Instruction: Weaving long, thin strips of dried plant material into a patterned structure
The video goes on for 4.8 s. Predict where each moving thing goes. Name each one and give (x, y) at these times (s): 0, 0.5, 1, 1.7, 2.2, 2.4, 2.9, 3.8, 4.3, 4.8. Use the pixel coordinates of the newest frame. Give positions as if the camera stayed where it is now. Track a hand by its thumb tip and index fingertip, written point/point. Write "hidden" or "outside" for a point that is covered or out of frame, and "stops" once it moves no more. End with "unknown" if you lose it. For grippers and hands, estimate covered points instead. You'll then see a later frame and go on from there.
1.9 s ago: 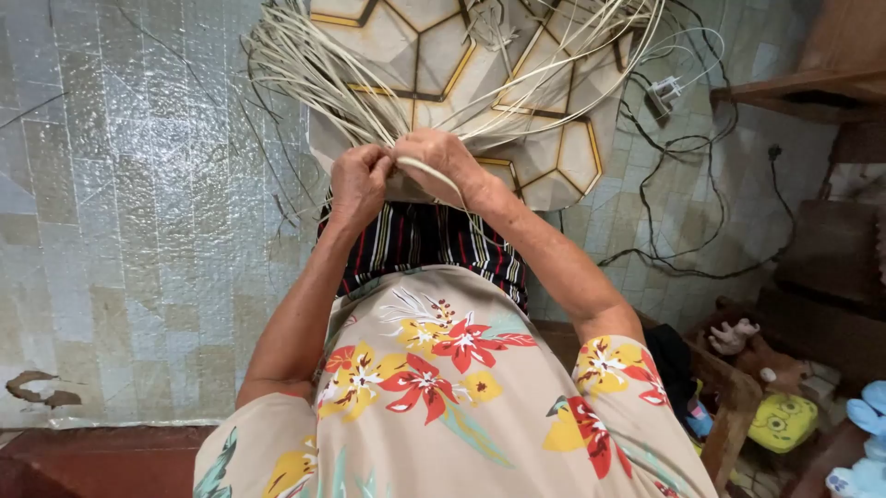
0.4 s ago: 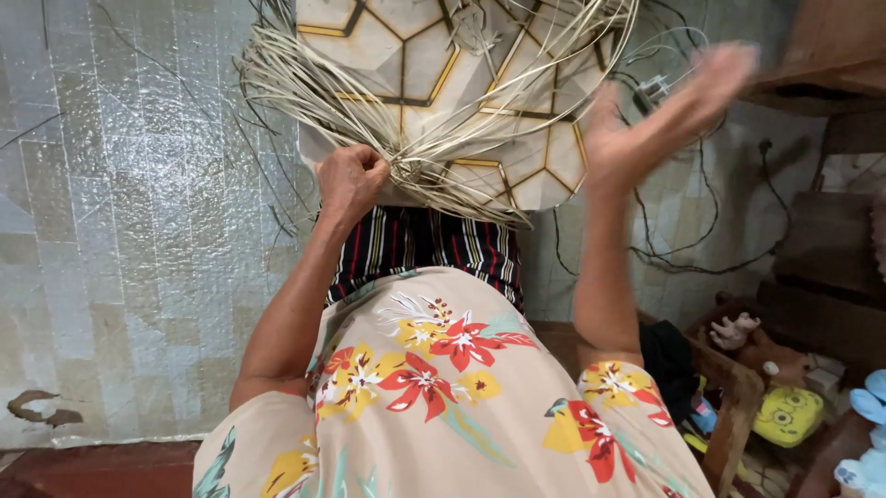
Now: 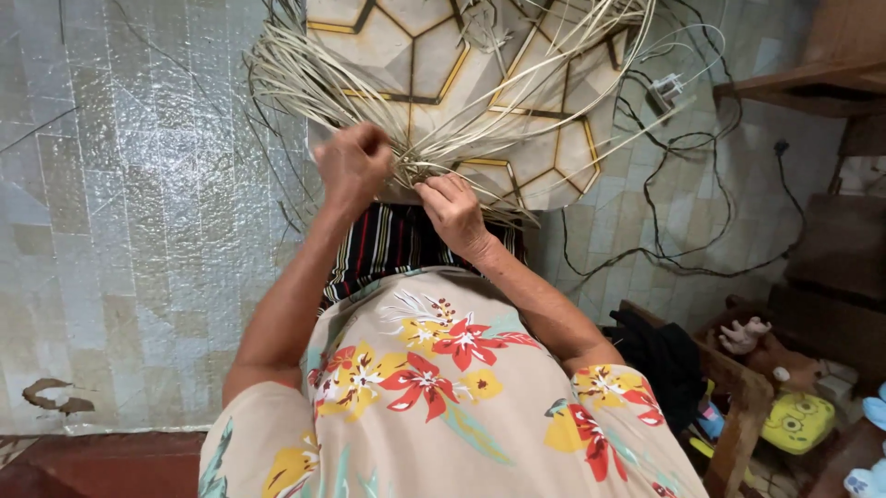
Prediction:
woven bundle of dried plant strips: (408, 167) (403, 168) (402, 170) (403, 170) (386, 158) (381, 155) (388, 155) (380, 157) (382, 161) (389, 163)
left hand: (388, 148)/(389, 144) (376, 171)/(379, 163) (369, 179)/(369, 172) (378, 188)/(374, 180) (363, 165)/(365, 160) (362, 162)/(355, 159) (374, 157)/(383, 157) (374, 160)/(376, 161) (378, 166)/(379, 160) (379, 169)/(380, 164)
right hand: (420, 192)/(414, 186) (418, 190)/(417, 187) (419, 189)/(416, 186) (417, 187)/(413, 184) (401, 161)/(386, 150) (396, 160)/(380, 144) (399, 163)/(387, 145) (379, 156)/(372, 158) (368, 154)/(371, 144) (395, 176)/(398, 171)

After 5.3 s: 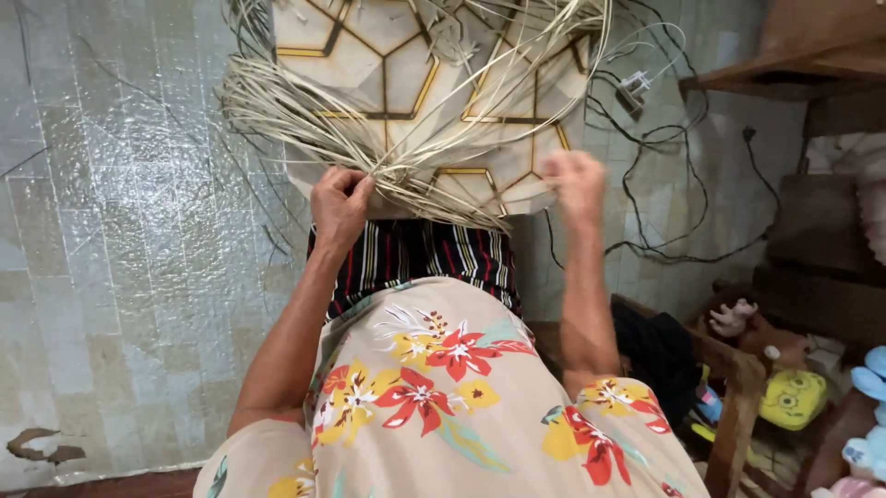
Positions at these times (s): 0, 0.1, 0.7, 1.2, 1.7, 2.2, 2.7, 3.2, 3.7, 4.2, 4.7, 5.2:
single long dried plant strip: hidden hidden outside (497, 9) (427, 199) (382, 197) (402, 202) (424, 213) (449, 230) (422, 219) (404, 216) (410, 218)
left hand: (372, 180)/(370, 178) (376, 177)/(372, 176) (330, 181)/(330, 181) (389, 181)/(381, 186) (372, 233)/(392, 185) (292, 108)/(295, 121) (239, 68)/(235, 84) (218, 64)/(211, 79) (419, 191)/(427, 185) (424, 233)/(421, 230) (349, 189)/(350, 187) (323, 187)/(329, 180)
right hand: (552, 152)/(549, 160) (594, 170)/(641, 156) outside (435, 9)/(427, 24) (360, 219)/(363, 218) (478, 260)/(475, 257) (569, 311)/(571, 312) (653, 345)/(642, 347) (463, 245)/(465, 250) (432, 233)/(425, 237) (436, 236)/(434, 241) (440, 230)/(437, 234)

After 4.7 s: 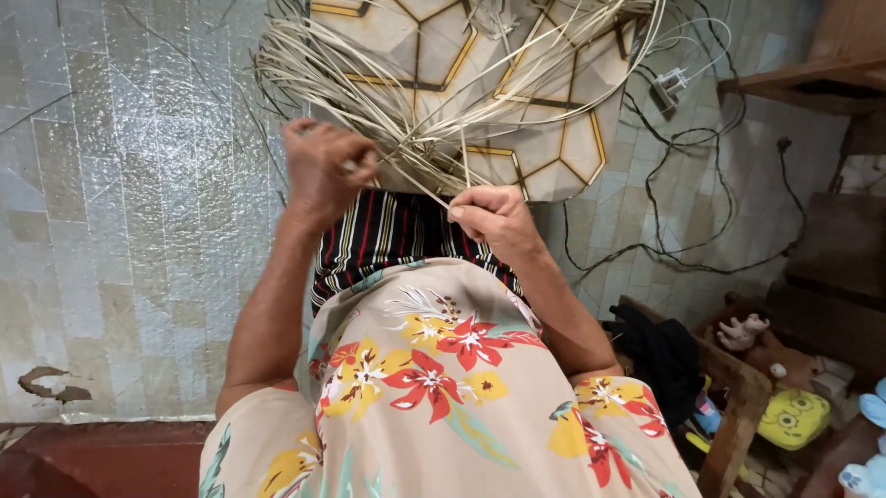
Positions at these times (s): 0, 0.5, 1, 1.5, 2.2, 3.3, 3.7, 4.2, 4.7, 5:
single long dried plant strip: (422, 188) (429, 191) (437, 188) (443, 170) (413, 193) (419, 187) (425, 161) hidden hidden hidden
left hand: (368, 156)/(369, 154) (343, 150)/(349, 143) (435, 184)/(430, 185) (404, 199)/(398, 202) (405, 193)/(406, 189) (417, 198)/(414, 191) (383, 195)/(379, 195) (385, 161)/(382, 157) (394, 152)/(391, 144) (395, 155)/(390, 146)
right hand: (454, 212)/(451, 217) (459, 205)/(455, 210) (445, 188)/(435, 185) (529, 122)/(528, 124) (417, 195)/(417, 192) (421, 186)/(417, 184) (506, 120)/(508, 119) (473, 128)/(465, 126) (408, 170)/(411, 164) (404, 169)/(408, 164)

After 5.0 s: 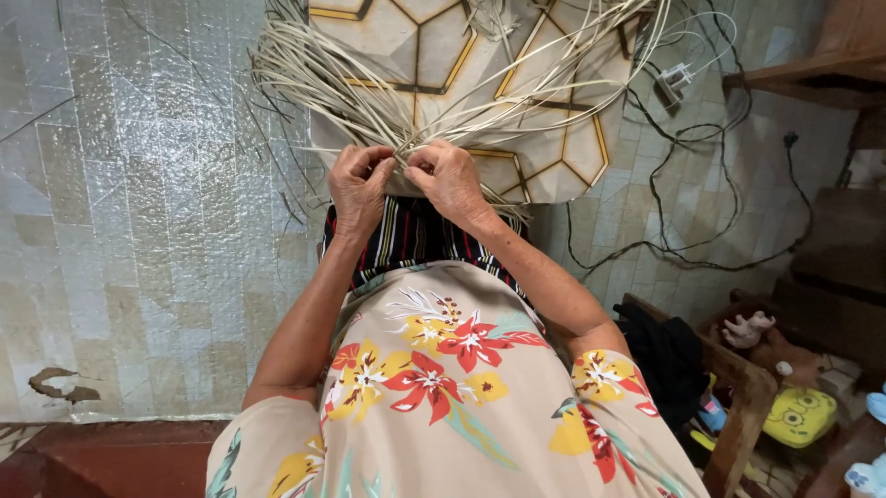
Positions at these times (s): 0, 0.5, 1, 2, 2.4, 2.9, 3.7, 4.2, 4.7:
left hand: (395, 158)/(390, 149) (398, 158)/(395, 151) (398, 162)/(395, 166) (404, 163)/(403, 167) (408, 159)/(401, 175) (408, 170)/(405, 172) (394, 169)/(401, 159) (394, 177)/(404, 169) (406, 170)/(402, 179)
right hand: (404, 173)/(409, 167) (404, 150)/(396, 146) (434, 44)/(422, 39) (414, 167)/(423, 173) (417, 169)/(421, 172) (414, 165)/(419, 161) (399, 158)/(401, 154) stops

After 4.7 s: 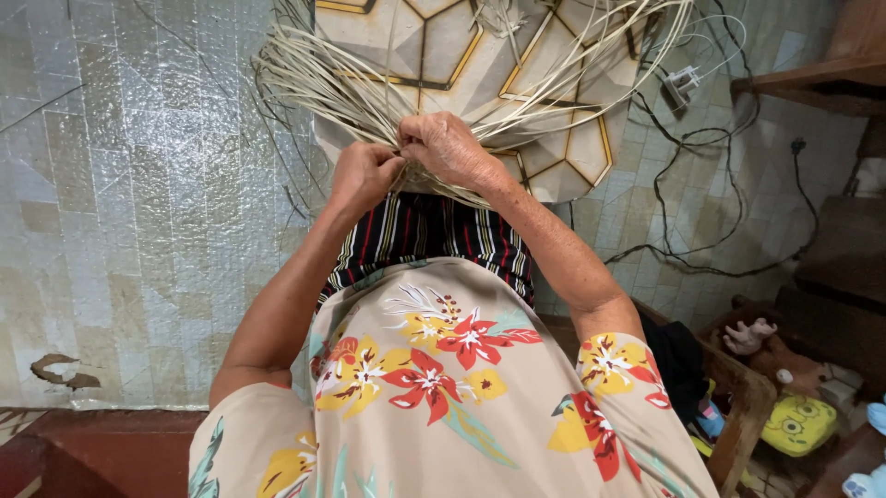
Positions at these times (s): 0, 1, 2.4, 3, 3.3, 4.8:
right hand: (402, 153)/(403, 149) (401, 155)/(402, 149) (393, 163)/(394, 156) (414, 181)/(418, 177) (504, 166)/(498, 165) (427, 193)/(426, 198)

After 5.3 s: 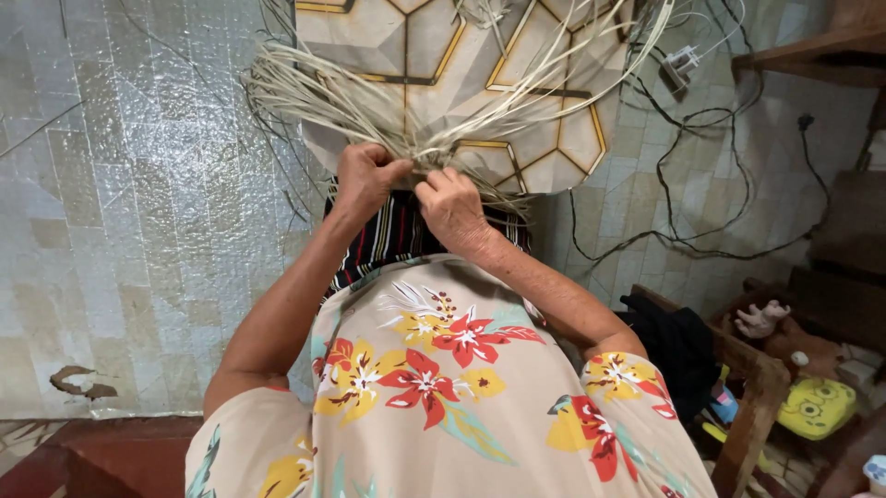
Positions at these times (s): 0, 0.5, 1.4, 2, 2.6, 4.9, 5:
woven bundle of dried plant strips: (419, 160) (420, 139) (421, 143) (420, 138) (393, 124) (406, 125) (405, 122)
left hand: (411, 164)/(395, 175) (411, 149)/(392, 161) (405, 144)/(394, 165) (408, 150)/(393, 163) (386, 134)/(372, 152) (395, 125)/(384, 140) (393, 129)/(380, 143)
right hand: (423, 199)/(427, 199) (423, 141)/(431, 141) (419, 180)/(423, 186) (416, 194)/(426, 183) (685, 90)/(678, 88) (289, 196)/(274, 208) (304, 188)/(292, 197)

